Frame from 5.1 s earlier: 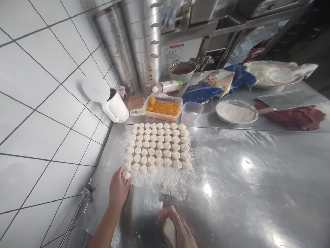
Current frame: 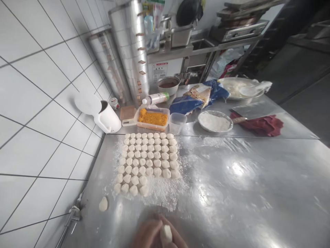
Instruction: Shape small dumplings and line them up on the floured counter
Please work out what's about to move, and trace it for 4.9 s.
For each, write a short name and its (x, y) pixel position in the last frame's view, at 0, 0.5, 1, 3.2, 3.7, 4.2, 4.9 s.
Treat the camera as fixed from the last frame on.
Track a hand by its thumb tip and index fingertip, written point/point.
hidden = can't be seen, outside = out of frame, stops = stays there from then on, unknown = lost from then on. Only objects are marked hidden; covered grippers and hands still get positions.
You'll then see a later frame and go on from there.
white dough lump: (166, 234) (142, 215) (125, 200) (130, 110) (131, 111) (137, 166) (124, 197)

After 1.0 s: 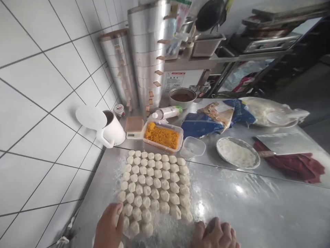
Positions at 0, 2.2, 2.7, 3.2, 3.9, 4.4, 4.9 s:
white dough lump: (121, 245) (136, 123) (137, 124) (139, 201) outside outside outside
left hand: (120, 210)/(123, 206) (137, 119)/(135, 118) (141, 120)/(138, 120) (146, 198)/(144, 190) (185, 223)/(188, 214) outside/(114, 243) (96, 246)/(89, 236)

